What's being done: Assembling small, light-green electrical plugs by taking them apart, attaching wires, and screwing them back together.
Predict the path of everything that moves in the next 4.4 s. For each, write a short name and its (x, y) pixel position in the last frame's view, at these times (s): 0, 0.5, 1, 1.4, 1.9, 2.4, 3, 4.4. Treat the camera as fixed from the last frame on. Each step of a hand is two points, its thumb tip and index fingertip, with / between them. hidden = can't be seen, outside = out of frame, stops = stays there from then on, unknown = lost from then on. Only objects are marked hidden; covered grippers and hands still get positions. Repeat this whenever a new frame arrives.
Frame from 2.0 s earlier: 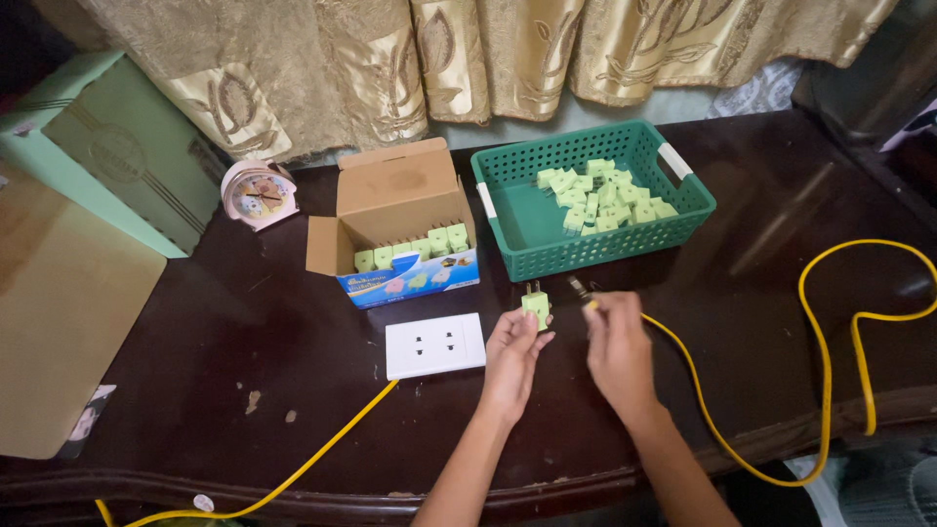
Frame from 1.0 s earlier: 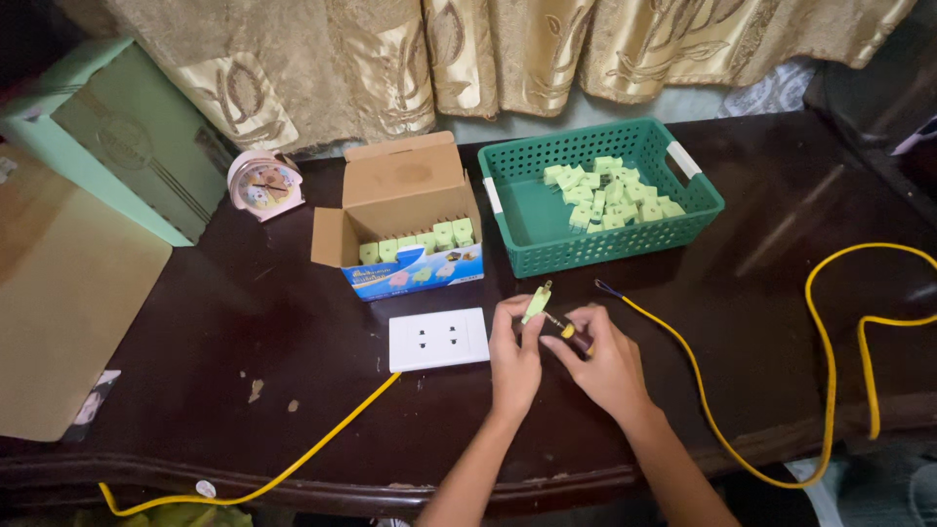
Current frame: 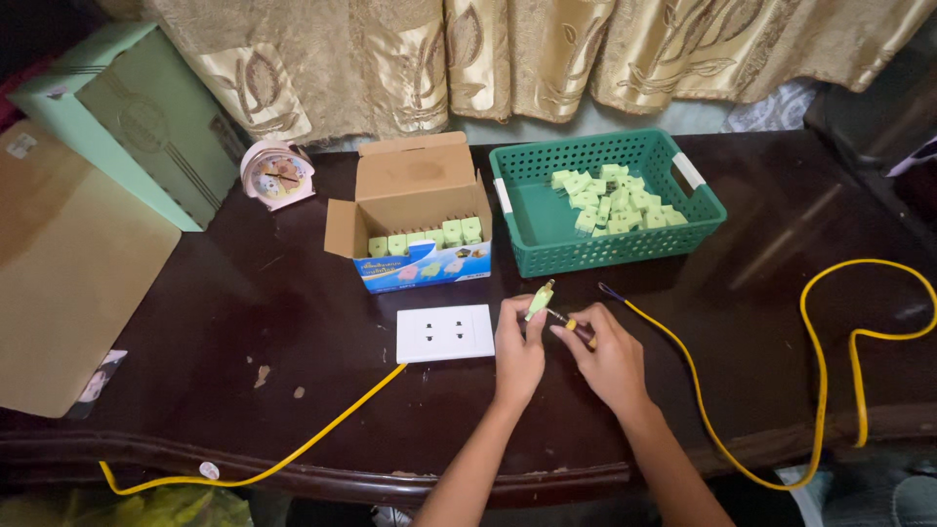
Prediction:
small screwdriver with red and yellow handle: (575, 328) (575, 331) (568, 322) (576, 331) (573, 333) (566, 327) (570, 322) (575, 352)
light-green plug: (540, 302) (539, 303) (538, 301) (542, 301) (541, 302) (540, 300) (539, 300) (506, 275)
left hand: (539, 309)/(536, 305) (541, 310)/(538, 304) (537, 308)/(535, 302) (540, 310)/(539, 303) (537, 310)/(538, 303) (537, 309)/(535, 304) (536, 309)/(536, 304) (499, 290)/(498, 278)
right hand: (556, 333)/(575, 323) (559, 337)/(575, 309) (563, 321)/(562, 314) (559, 336)/(578, 325) (551, 338)/(570, 309) (565, 321)/(563, 317) (560, 326)/(567, 318) (567, 322)/(552, 345)

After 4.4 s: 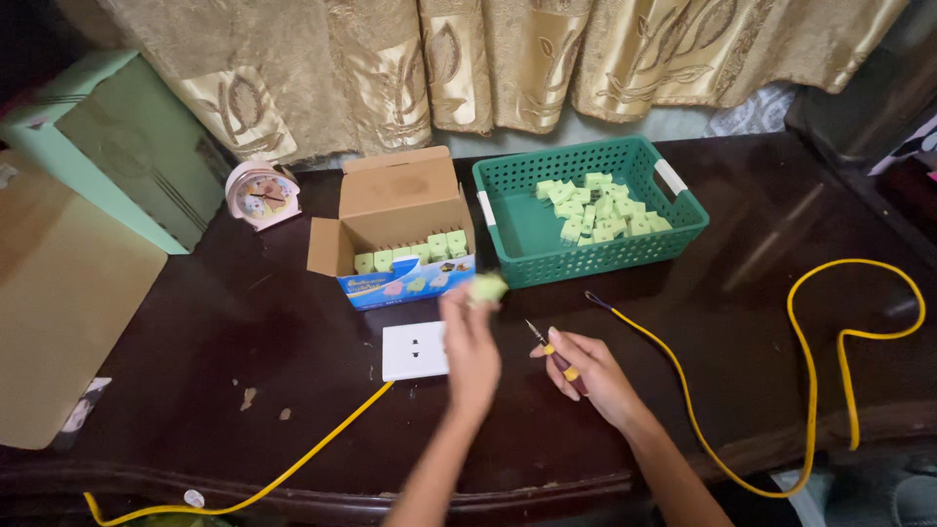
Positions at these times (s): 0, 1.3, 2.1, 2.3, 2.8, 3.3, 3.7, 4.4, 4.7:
small screwdriver with red and yellow handle: (561, 363) (552, 354) (548, 354) (548, 355) (552, 351) (581, 309) (607, 303) (578, 303) (578, 301)
light-green plug: hidden hidden hidden (551, 247) (542, 217) (554, 305) (562, 337) stops
left hand: (481, 304)/(480, 291) (522, 201)/(520, 186) (558, 250)/(570, 247) (544, 252)/(536, 247) (540, 229)/(532, 217) (548, 315)/(559, 289) (569, 362)/(554, 326) (564, 351)/(551, 328) (565, 350)/(552, 329)
right hand: (552, 332)/(537, 357) (549, 330)/(528, 351) (543, 330)/(526, 351) (542, 331)/(525, 351) (547, 325)/(528, 345) (583, 317)/(583, 298) (613, 296)/(622, 281) (574, 300)/(568, 281) (571, 292)/(583, 282)

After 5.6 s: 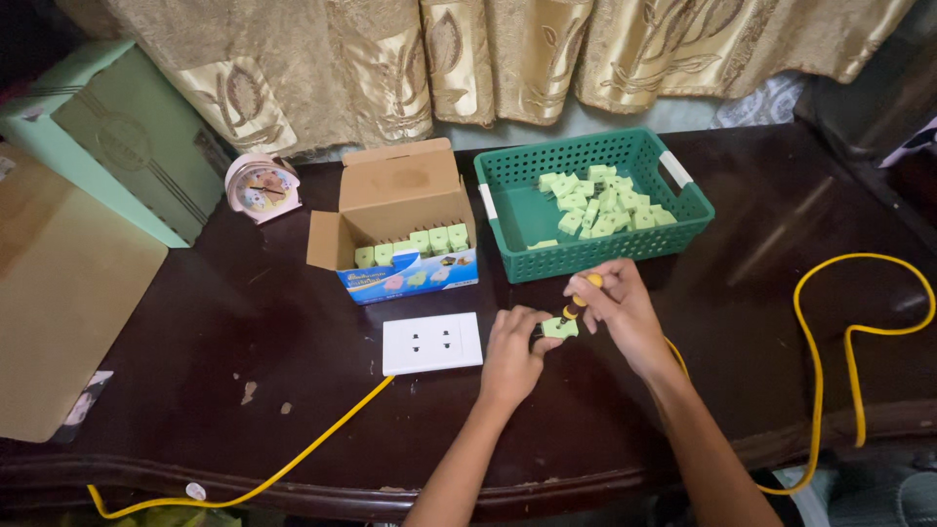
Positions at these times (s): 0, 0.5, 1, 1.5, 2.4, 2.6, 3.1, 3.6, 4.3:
right hand: (579, 280)/(590, 270) (592, 266)/(585, 244) (585, 273)/(570, 265) (570, 281)/(577, 280) (570, 282)/(563, 270) (570, 283)/(564, 262) (574, 284)/(565, 261) (576, 281)/(567, 271) (565, 287)/(568, 270)

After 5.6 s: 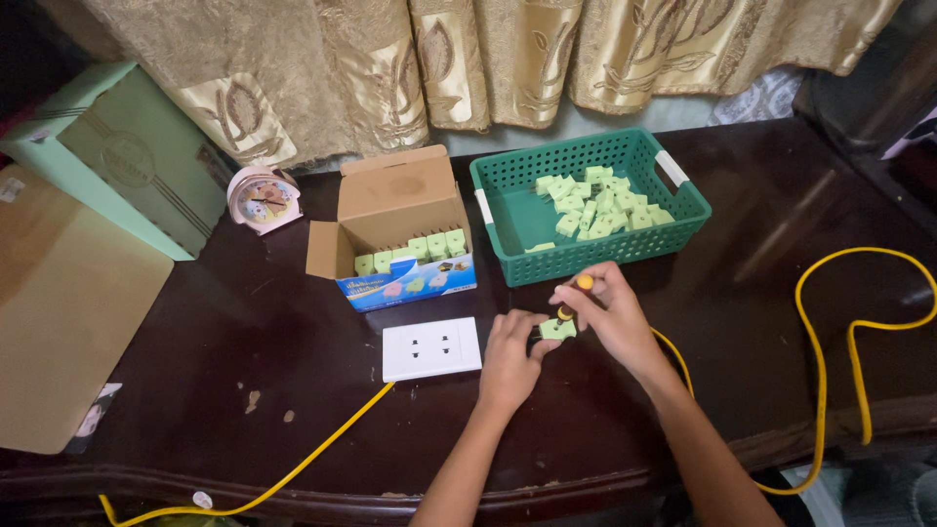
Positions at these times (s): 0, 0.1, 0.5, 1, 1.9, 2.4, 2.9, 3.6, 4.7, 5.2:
small screwdriver with red and yellow handle: (572, 299) (571, 298) (575, 294) (597, 290) (597, 299) (583, 296) (580, 296) (576, 288) (567, 308) (575, 315)
light-green plug: (556, 329) (558, 329) (558, 330) (557, 340) (563, 351) (562, 348) (555, 347) stops
left hand: (559, 342)/(546, 322) (560, 342)/(547, 321) (560, 342)/(547, 321) (557, 353)/(542, 310) (564, 363)/(558, 338) (563, 363)/(563, 365) (555, 353)/(551, 344) (559, 329)/(538, 314) (525, 297)/(525, 296) (533, 302)/(528, 289)
right hand: (563, 291)/(574, 277) (562, 290)/(565, 277) (570, 286)/(570, 268) (617, 270)/(618, 270) (610, 276)/(617, 286) (594, 278)/(602, 284) (592, 279)/(598, 282) (592, 285)/(597, 286) (563, 314)/(557, 312) (561, 316)/(556, 312)

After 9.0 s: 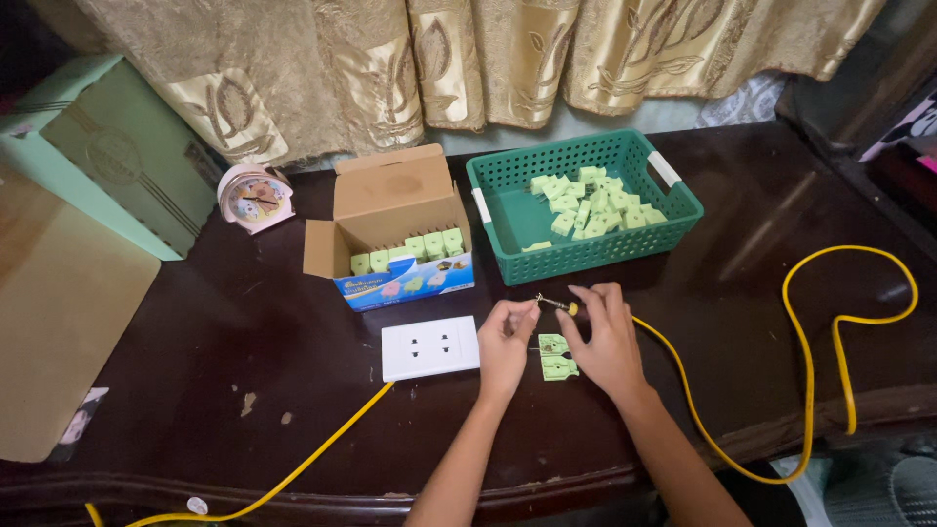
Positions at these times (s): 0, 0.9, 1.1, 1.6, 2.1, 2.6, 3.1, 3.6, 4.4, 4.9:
metal plug prong: (537, 299) (537, 299) (538, 300) (538, 300) (539, 301) (539, 302) (541, 301) (539, 305) (520, 319) hidden
left hand: (535, 309)/(535, 304) (534, 311)/(535, 306) (535, 311)/(536, 306) (535, 311)/(535, 307) (536, 312)/(537, 307) (535, 312)/(536, 307) (537, 316)/(538, 310) (533, 315)/(537, 308) (540, 347)/(531, 345) (538, 336)/(533, 345)

